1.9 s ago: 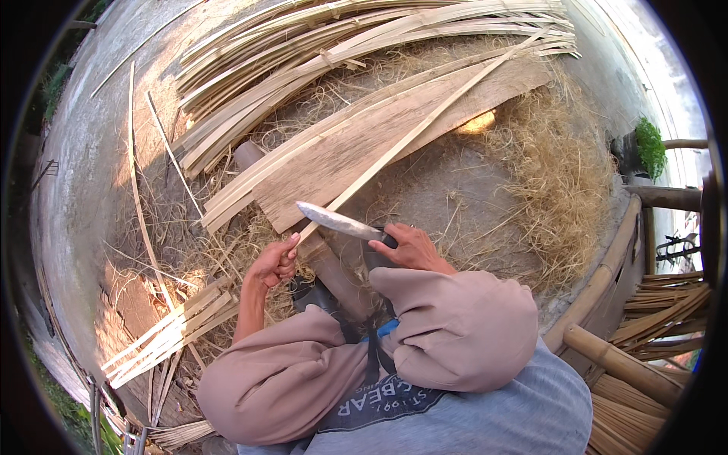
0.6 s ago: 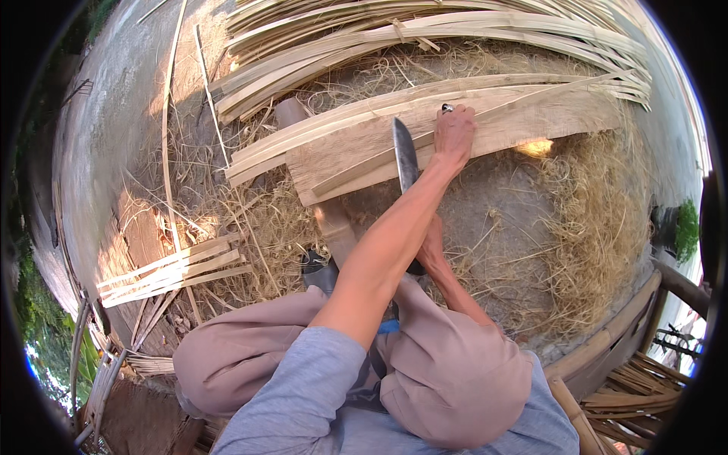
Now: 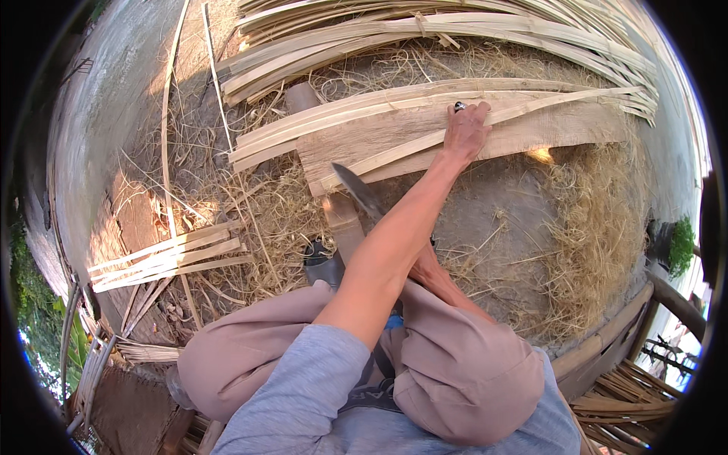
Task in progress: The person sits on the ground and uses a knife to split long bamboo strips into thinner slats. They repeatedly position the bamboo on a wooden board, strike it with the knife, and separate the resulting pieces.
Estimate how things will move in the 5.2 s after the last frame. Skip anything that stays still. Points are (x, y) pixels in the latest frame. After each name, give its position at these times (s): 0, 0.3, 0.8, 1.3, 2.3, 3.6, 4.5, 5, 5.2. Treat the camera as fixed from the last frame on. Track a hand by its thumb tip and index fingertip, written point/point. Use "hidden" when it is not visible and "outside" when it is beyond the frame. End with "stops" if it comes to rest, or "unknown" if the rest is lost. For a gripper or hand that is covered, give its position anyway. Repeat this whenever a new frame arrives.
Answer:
large knife with black handle: (373, 206) (385, 194) (369, 209) (416, 174) (430, 181) (338, 241) (395, 235) (509, 165) (511, 156)
long thin bamboo strip: (472, 124) (469, 127) (468, 128) (474, 121) (478, 132) (472, 119) (475, 126) (497, 136) (495, 145)
left hand: (490, 131)/(487, 113) (487, 131)/(485, 110) (486, 132)/(484, 112) (485, 124)/(472, 126) (482, 135)/(486, 130) (487, 123)/(483, 124) (480, 129)/(478, 111) (348, 199)/(353, 176) (370, 206)/(360, 192)
right hand: (392, 233)/(396, 220) (396, 228)/(397, 223) (380, 248)/(382, 228) (411, 218)/(413, 216) (412, 219)/(418, 223) (384, 234)/(386, 221) (389, 263)/(393, 257) (507, 199)/(522, 194) (501, 180)/(512, 192)

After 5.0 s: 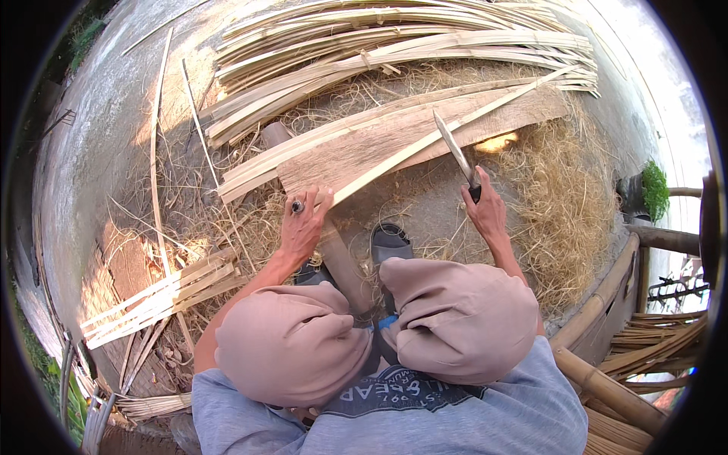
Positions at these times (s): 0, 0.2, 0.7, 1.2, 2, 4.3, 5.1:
large knife with black handle: (460, 157) (461, 151) (424, 171) (491, 153) (446, 163) (400, 197) (442, 180)
long thin bamboo strip: (441, 133) (442, 141) (434, 145) (419, 159) (417, 157) (383, 163) (382, 168)
left hand: (325, 214)/(327, 191) (345, 216)/(335, 207) (331, 208)/(320, 231) (286, 239)/(279, 262) (293, 248)/(284, 257) (249, 258)/(245, 270) (244, 264)/(241, 274)
right hand: (464, 185)/(478, 179) (457, 174)/(471, 183) (432, 190)/(443, 204) (488, 164)/(490, 186) (451, 181)/(466, 192) (409, 205)/(415, 223) (442, 182)/(429, 202)

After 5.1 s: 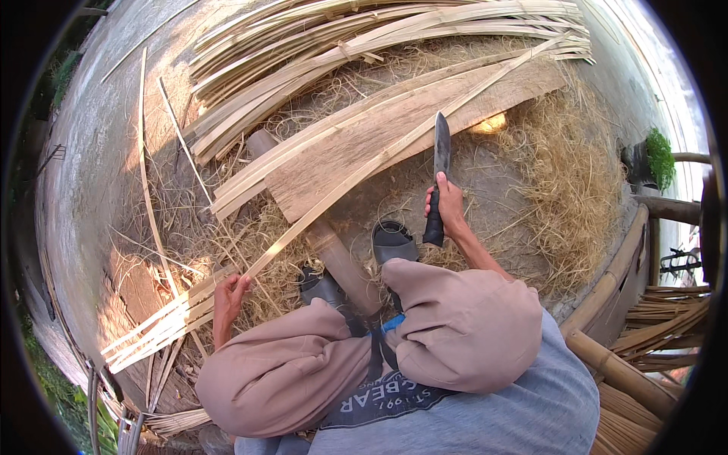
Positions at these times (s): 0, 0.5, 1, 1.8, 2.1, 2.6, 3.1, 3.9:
large knife with black handle: (440, 168) (427, 169) (437, 140) (436, 143) (441, 143) (428, 147) (416, 163) (471, 126)
long thin bamboo strip: (378, 162) (381, 157) (383, 158) (415, 140) (418, 140) (403, 145) (385, 157) (388, 169)
left hand: (249, 277)/(248, 287) (255, 271)/(254, 282) (284, 253)/(278, 243) (315, 236)/(309, 225) (318, 237)/(308, 228) (292, 255)/(284, 243) (270, 278)/(264, 265) (263, 295)/(250, 274)
right hand: (441, 171)/(430, 193) (428, 174)/(417, 196) (440, 170)/(449, 166) (434, 155)/(450, 176) (442, 161)/(458, 176) (434, 165)/(451, 180) (424, 182)/(442, 190) (473, 135)/(483, 156)

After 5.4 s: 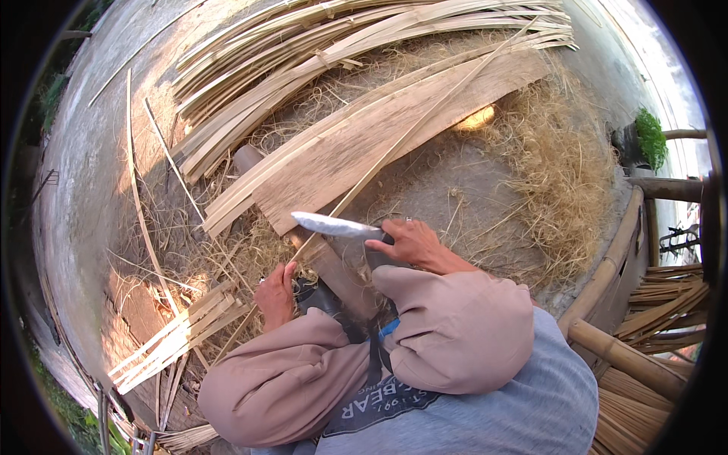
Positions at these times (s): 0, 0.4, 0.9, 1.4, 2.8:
large knife with black handle: (350, 229) (377, 179) (393, 164) (412, 152) (469, 111)
left hand: (291, 264)/(286, 277) (294, 264)/(286, 277) (298, 267)/(290, 251) (297, 268)/(292, 255) (234, 338)/(241, 344)
right hand: (373, 235)/(396, 229) (395, 197)/(418, 200) (403, 184)/(419, 195) (418, 171)/(436, 186) (470, 124)/(480, 148)

